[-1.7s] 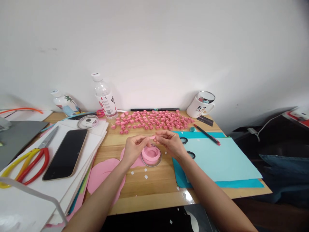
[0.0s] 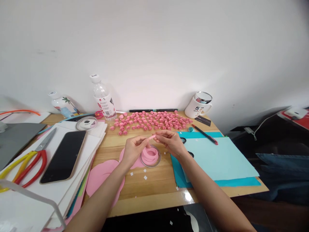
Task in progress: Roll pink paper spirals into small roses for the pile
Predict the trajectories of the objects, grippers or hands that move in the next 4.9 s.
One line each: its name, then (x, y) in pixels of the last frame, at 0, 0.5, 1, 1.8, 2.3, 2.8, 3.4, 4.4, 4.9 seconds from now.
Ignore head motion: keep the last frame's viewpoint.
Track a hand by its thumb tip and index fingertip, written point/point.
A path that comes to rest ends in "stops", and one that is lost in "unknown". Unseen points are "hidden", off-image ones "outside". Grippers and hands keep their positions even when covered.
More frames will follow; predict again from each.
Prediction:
left hand: (150, 139)/(151, 143) (149, 139)/(151, 143) (151, 140)/(153, 143) (153, 141)/(154, 143) (153, 141)/(154, 135) (150, 138)/(154, 141) (151, 140)/(153, 138) stops

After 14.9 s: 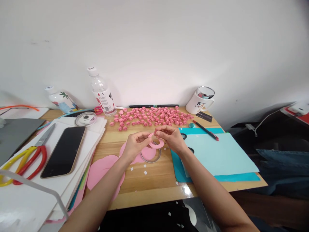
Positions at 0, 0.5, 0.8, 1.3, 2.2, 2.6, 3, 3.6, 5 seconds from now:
right hand: (157, 134)/(157, 130) (155, 137)/(158, 134) (156, 134)/(155, 131) (155, 136)/(155, 132) (156, 136)/(156, 133) (156, 136)/(154, 132) (155, 140)/(157, 136) (154, 140)/(155, 136) (155, 134)/(157, 128)

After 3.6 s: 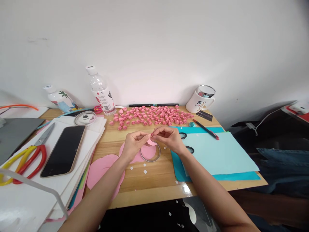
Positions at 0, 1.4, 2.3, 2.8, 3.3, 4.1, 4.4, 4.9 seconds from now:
pink paper spiral: (152, 139) (153, 137) (149, 135) (149, 135) (147, 133) stops
left hand: (152, 136)/(152, 137) (154, 139)/(151, 137) (149, 134)/(148, 134) (150, 135)/(150, 132) (147, 133)/(147, 133) (146, 132)/(146, 131) stops
right hand: (154, 140)/(155, 136) (155, 133)/(157, 127) (150, 140)/(150, 133) (151, 137)/(151, 134) (146, 142)/(147, 140) (150, 136)/(147, 137) stops

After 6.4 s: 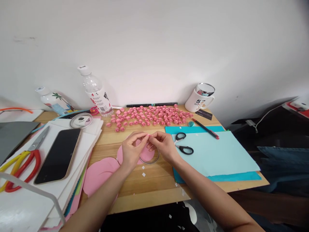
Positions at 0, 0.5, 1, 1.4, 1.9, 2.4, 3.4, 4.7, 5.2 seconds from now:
pink paper spiral: (147, 136) (147, 137) (146, 137) (146, 137) (147, 138) (146, 137) (147, 137) (139, 131) (146, 136)
thin white tape roll: (149, 153) (149, 153) (149, 153) (149, 153) (149, 153) (149, 153) (149, 153) (149, 152) (146, 144)
left hand: (149, 137)/(150, 135) (149, 140)/(149, 130) (148, 139)/(148, 131) (147, 138)/(149, 134) (148, 139)/(148, 134) (147, 139)/(149, 135) (148, 138)/(148, 130) (139, 131)/(139, 125) (143, 139)/(148, 134)
right hand: (148, 137)/(149, 141) (148, 137)/(148, 142) (147, 139)/(148, 143) (147, 140)/(148, 143) (147, 140)/(148, 143) (147, 140)/(148, 144) (149, 139)/(149, 144) (154, 142)/(151, 140) (152, 134)/(150, 136)

